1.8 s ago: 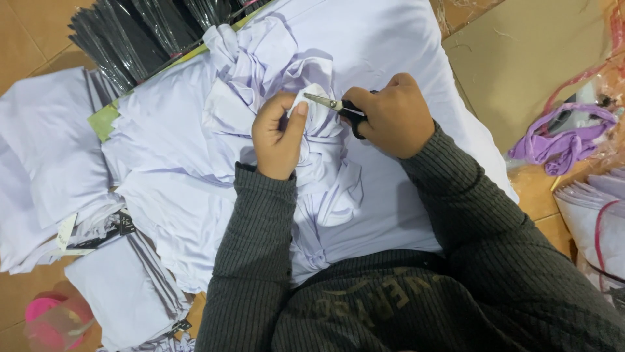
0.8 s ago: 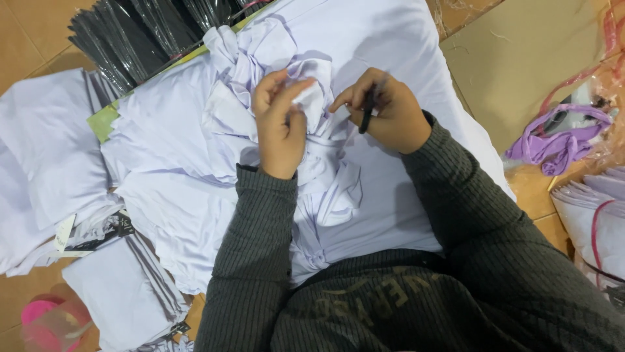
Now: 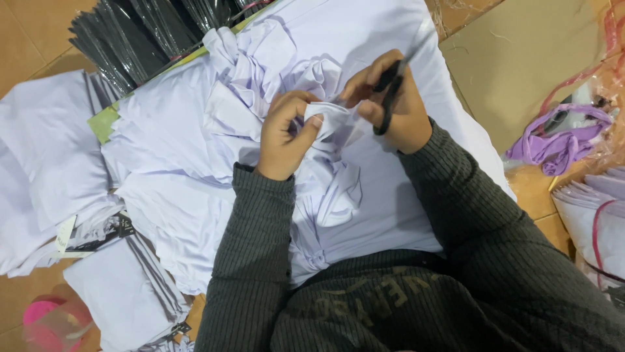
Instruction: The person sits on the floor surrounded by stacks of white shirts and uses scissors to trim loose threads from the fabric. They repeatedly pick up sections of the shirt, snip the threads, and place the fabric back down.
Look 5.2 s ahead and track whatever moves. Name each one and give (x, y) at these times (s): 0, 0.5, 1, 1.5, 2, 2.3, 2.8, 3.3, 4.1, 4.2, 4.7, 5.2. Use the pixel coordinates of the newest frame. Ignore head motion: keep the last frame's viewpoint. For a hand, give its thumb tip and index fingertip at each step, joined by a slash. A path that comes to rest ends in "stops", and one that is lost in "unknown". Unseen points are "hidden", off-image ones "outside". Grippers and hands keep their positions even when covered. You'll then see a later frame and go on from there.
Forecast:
black-handled scissors: (396, 76) (392, 96) (387, 89) (376, 114) (364, 116) (390, 85) (363, 115) (370, 105) (332, 117) stops
left hand: (320, 117)/(312, 126) (334, 139)/(338, 129) (318, 122)/(312, 123) (314, 114)/(302, 118) (326, 127)/(321, 121) (318, 123)/(311, 117) (322, 119)/(315, 114) (326, 126)/(323, 125) (293, 106)/(289, 106) (296, 108)/(291, 108) (302, 110)/(296, 108) (304, 110)/(299, 106)
right hand: (357, 112)/(372, 85) (347, 116)/(371, 108) (349, 104)/(373, 98) (341, 109)/(367, 102) (338, 105)/(356, 118) (370, 68)/(385, 77) (334, 112)/(344, 113) (354, 97)/(364, 101) (344, 140)/(346, 123) (339, 137)/(346, 122) (340, 136)/(345, 118) (343, 130)/(349, 113)

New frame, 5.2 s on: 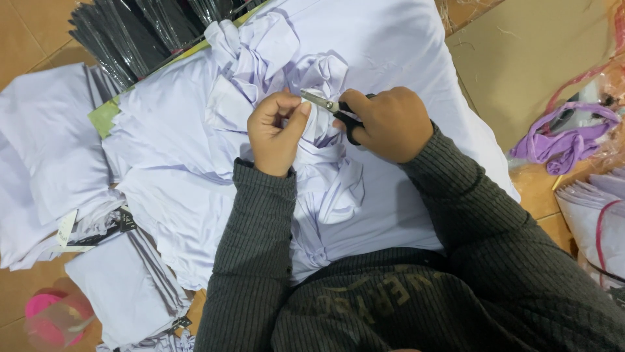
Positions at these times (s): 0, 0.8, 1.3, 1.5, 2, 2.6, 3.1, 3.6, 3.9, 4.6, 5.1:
black-handled scissors: (337, 110) (383, 68) (359, 73) (455, 36) (420, 72) (422, 112) (499, 54) (498, 30) (385, 54) (428, 41) (420, 49)
crumpled white shirt: (303, 130) (302, 130) (306, 122) (311, 125) (306, 133) (301, 157) (312, 127) (314, 122) (314, 119) (304, 121) (303, 124)
left hand: (308, 104)/(302, 100) (296, 97)/(296, 80) (298, 107)/(297, 67) (303, 115)/(302, 70) (301, 115)/(300, 80) (299, 137)/(305, 111) (311, 100)/(310, 67) (318, 106)/(314, 70) (325, 121)/(343, 122) (293, 83)/(260, 51) (289, 93)/(293, 85)
right hand: (347, 125)/(353, 108) (372, 85)/(350, 71) (340, 86)/(334, 64) (409, 35)/(440, 3) (397, 71)/(412, 54) (402, 105)/(404, 95) (453, 45)/(466, 29) (466, 32)/(485, 11) (382, 62)/(362, 60) (401, 56)/(399, 37) (382, 73)/(388, 48)

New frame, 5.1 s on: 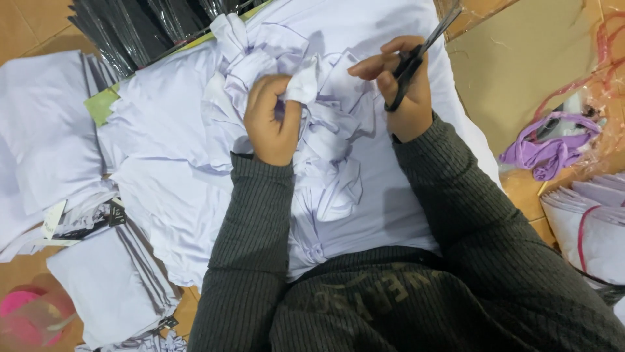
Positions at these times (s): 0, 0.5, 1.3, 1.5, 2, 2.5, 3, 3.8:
black-handled scissors: (417, 56) (371, 110) (385, 86) (380, 110) (374, 107) (379, 96) (342, 104) (343, 105)
left hand: (290, 92)/(294, 85) (310, 98)/(313, 105) (323, 101)/(322, 100) (318, 96)/(320, 98) (329, 105)/(333, 102) (314, 97)/(315, 92) (298, 87)/(299, 83) (313, 95)/(310, 89)
right hand: (381, 77)/(386, 54) (335, 113)/(352, 96) (346, 92)/(365, 87) (344, 103)/(364, 94) (338, 99)/(357, 101) (345, 92)/(366, 85) (342, 116)/(359, 114) (343, 114)/(357, 111)

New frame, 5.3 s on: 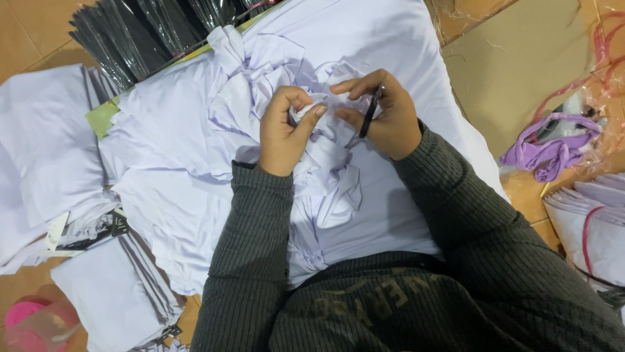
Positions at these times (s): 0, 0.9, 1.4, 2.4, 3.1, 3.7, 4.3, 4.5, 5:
black-handled scissors: (373, 108) (374, 93) (368, 110) (334, 121) (332, 122) (372, 120) (390, 95) (368, 114) (368, 118)
left hand: (322, 105)/(311, 108) (314, 111)/(316, 117) (327, 116)/(323, 118) (297, 101)/(308, 103) (298, 100)/(312, 104) (329, 117)/(322, 110) (324, 115)/(328, 107) (326, 118)/(330, 113) (320, 113)/(321, 114)
right hand: (332, 111)/(352, 97) (334, 107)/(350, 94) (333, 115)/(352, 106) (329, 148)/(346, 133) (325, 145)/(336, 126) (333, 116)/(351, 109) (346, 97)/(369, 97) (330, 121)/(352, 105) (330, 121)/(356, 103)

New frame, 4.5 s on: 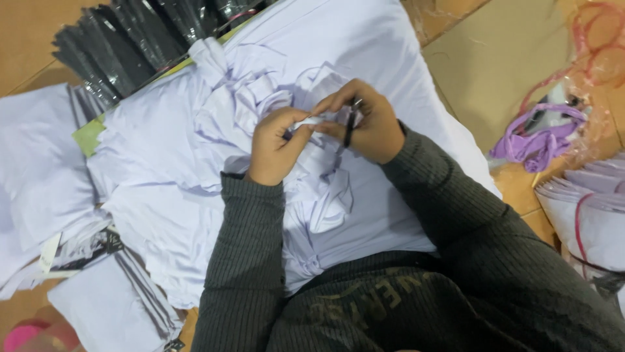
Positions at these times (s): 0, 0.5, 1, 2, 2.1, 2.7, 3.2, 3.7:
black-handled scissors: (352, 117) (351, 121) (356, 108) (357, 114) (350, 122) (350, 117) (363, 93) (355, 110)
left hand: (312, 123)/(315, 118) (306, 119)/(306, 119) (300, 115)/(302, 122) (303, 119)/(300, 113) (301, 119)/(295, 117) (311, 124)/(300, 134) (307, 121)/(291, 137) (308, 125)/(294, 139)
right hand: (314, 126)/(335, 109) (314, 126)/(339, 106) (319, 115)/(340, 111) (321, 117)/(342, 108) (316, 127)/(336, 117) (313, 124)/(334, 116) (318, 110)/(343, 98) (318, 119)/(340, 112)

